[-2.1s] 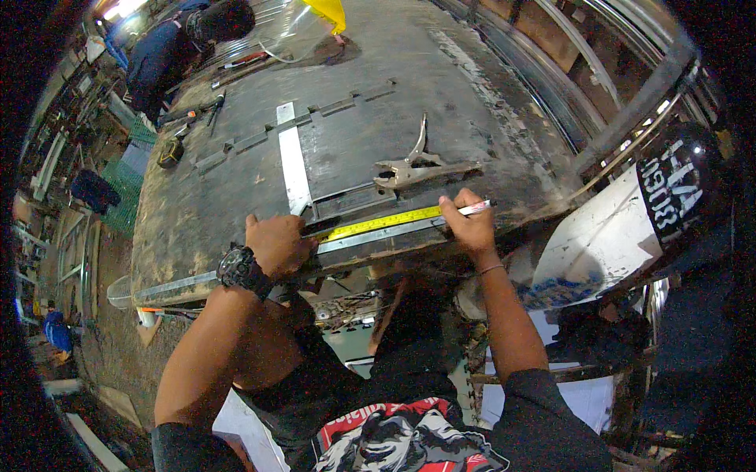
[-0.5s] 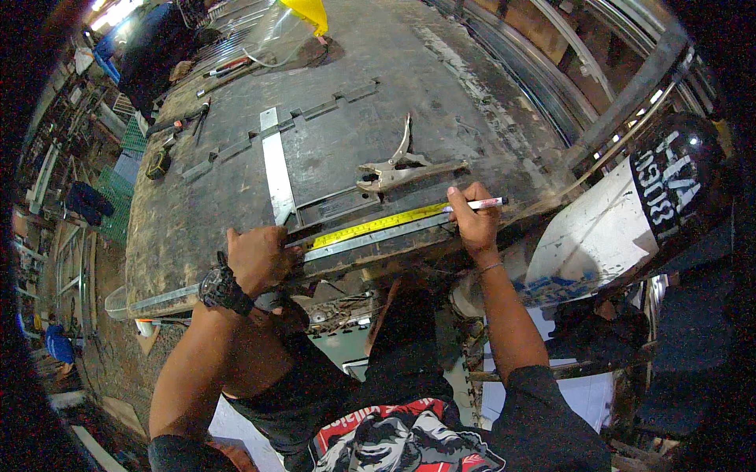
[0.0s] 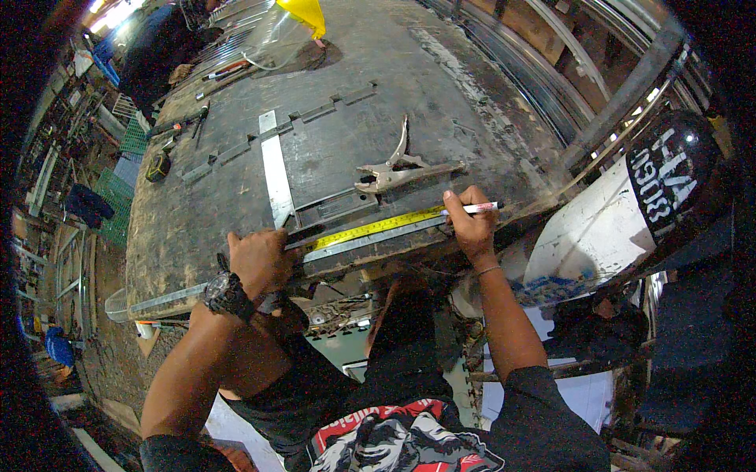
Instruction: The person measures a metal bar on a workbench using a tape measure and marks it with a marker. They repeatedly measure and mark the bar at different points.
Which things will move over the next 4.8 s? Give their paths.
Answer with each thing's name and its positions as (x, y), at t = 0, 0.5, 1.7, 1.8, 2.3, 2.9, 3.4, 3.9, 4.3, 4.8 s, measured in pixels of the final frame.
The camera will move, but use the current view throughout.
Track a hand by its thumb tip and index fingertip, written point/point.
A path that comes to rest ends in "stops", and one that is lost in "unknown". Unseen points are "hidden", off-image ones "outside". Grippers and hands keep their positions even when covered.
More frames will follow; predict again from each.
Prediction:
right hand: (447, 193)/(459, 211) (449, 193)/(458, 211) (441, 197)/(453, 216) (442, 197)/(453, 216) (439, 197)/(453, 215) (438, 199)/(453, 217) (432, 204)/(447, 217) (444, 196)/(456, 213) stops

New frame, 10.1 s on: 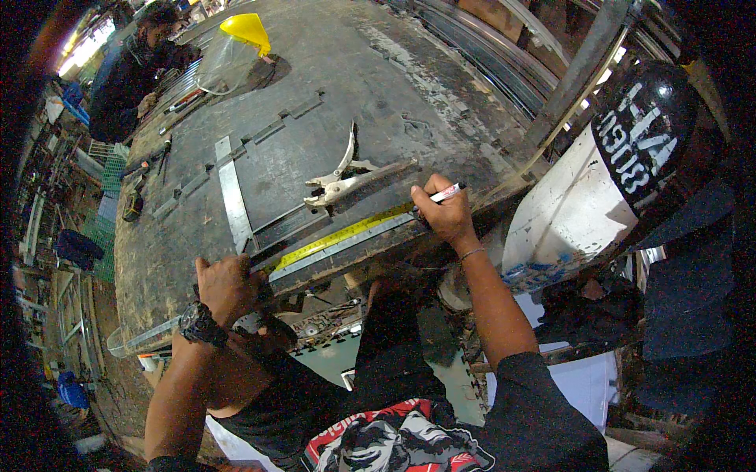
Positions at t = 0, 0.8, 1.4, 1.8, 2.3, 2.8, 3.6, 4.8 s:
yellow and purple tape measure with extended blade: (326, 241) (329, 239) (332, 237) (332, 237) (326, 239) (222, 195) (117, 347) (119, 361)
white marker pen: (443, 195) (453, 188) (455, 185) (453, 189) (455, 187) (378, 262) (367, 277) (332, 300)
left hand: (260, 275)/(245, 277) (260, 277)/(247, 274) (264, 275)/(247, 274) (265, 274)/(247, 275) (259, 281)/(245, 280) (204, 246)/(198, 250) (132, 352)/(133, 340) (134, 363)/(138, 354)
right hand: (413, 190)/(427, 203) (422, 180)/(435, 194) (426, 178)/(436, 192) (426, 180)/(438, 195) (427, 175)/(432, 190) (358, 253)/(352, 229) (347, 258)/(335, 249) (316, 286)/(301, 273)

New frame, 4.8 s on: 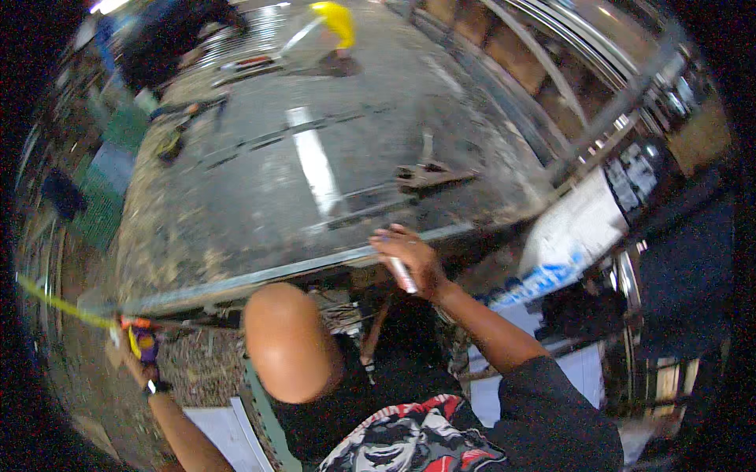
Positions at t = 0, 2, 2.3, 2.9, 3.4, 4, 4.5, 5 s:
yellow and purple tape measure with extended blade: (100, 322) (448, 224) (451, 221) stops
white marker pen: (402, 274) (496, 222) (497, 218) (493, 219) (517, 207) (500, 209) stops
left hand: (119, 327)/(125, 319) (410, 235)/(399, 230) (416, 231)/(402, 227) (411, 232)/(397, 227) stops
right hand: (386, 260)/(376, 246) (481, 216)/(485, 202) (482, 215)/(486, 199) (479, 218)/(483, 198) (497, 200)/(490, 197) (478, 206)/(487, 215) stops

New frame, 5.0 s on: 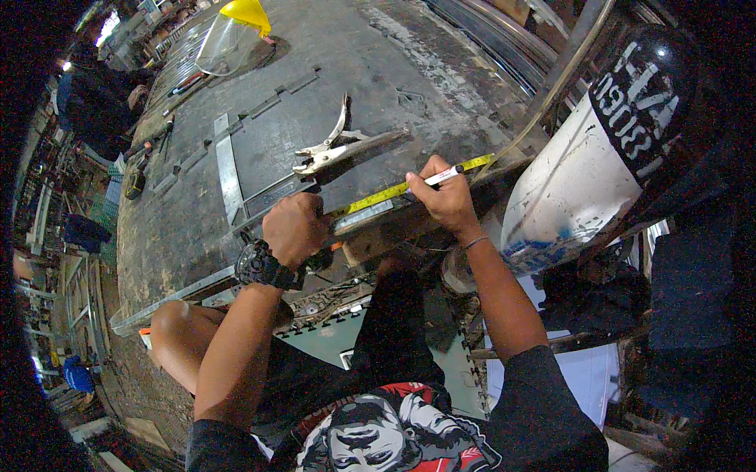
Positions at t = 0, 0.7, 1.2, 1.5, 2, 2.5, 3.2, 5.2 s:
yellow and purple tape measure with extended blade: (380, 196) (380, 195) (376, 188) (282, 154) (179, 312) (173, 307) (184, 299) (206, 275)
white marker pen: (441, 177) (436, 175) (460, 161) (417, 237) (318, 350) (327, 244) (300, 259) (443, 146)
left hand: (323, 221)/(312, 220) (325, 222)/(313, 220) (329, 210)/(313, 208) (299, 206)/(301, 221) (146, 309)/(147, 297) (128, 324)/(120, 328) (127, 319)/(128, 320) (132, 320)/(134, 324)
right hand: (407, 178)/(425, 187) (407, 176)/(425, 185) (436, 148)/(432, 157) (371, 260)/(391, 186) (309, 368)/(271, 309) (333, 273)/(296, 230) (311, 290)/(284, 257) (413, 170)/(419, 143)

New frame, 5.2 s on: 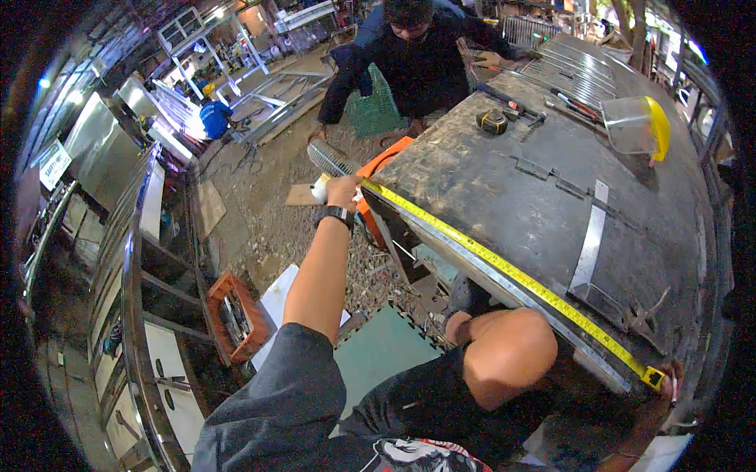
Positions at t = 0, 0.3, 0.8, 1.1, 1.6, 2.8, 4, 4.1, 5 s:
yellow and purple tape measure with extended blade: (514, 273) (508, 274) (508, 270) (491, 268) (455, 234) (437, 225) (426, 222) (426, 220) (414, 216)
white marker pen: (673, 386) (669, 386) (661, 389) (642, 396) (635, 380) (574, 302) (567, 309) (565, 308) (559, 318)
left hand: (360, 176)/(355, 180) (360, 179)/(356, 181) (356, 169)/(355, 173) (337, 167)/(336, 166) (310, 94)/(311, 93) (429, 220)/(425, 214) (376, 188)/(375, 195) stops
right hand: (658, 383)/(666, 366) (660, 379)/(667, 361) (654, 382)/(660, 364) (629, 398)/(632, 371) (620, 394)/(610, 372) (554, 307)/(547, 292) (545, 313)/(549, 295) (545, 310)/(548, 291) (542, 319)/(543, 297)

